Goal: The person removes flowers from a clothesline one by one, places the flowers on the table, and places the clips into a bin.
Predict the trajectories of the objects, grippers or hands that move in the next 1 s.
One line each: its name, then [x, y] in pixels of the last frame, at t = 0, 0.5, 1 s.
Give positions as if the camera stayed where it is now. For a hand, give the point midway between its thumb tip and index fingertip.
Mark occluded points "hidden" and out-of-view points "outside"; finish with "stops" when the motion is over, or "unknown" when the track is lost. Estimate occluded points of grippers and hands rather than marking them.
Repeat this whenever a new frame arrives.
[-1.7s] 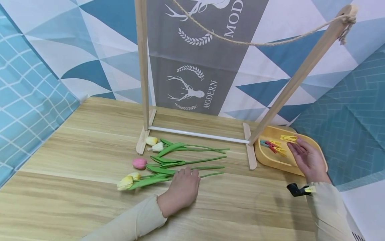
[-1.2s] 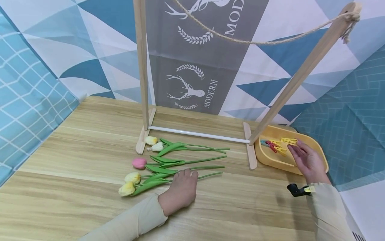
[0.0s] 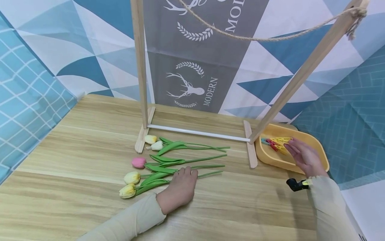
yellow clothespin: [283, 141] [277, 142] [272, 145]
right hand: [292, 140] [286, 140] [274, 142]

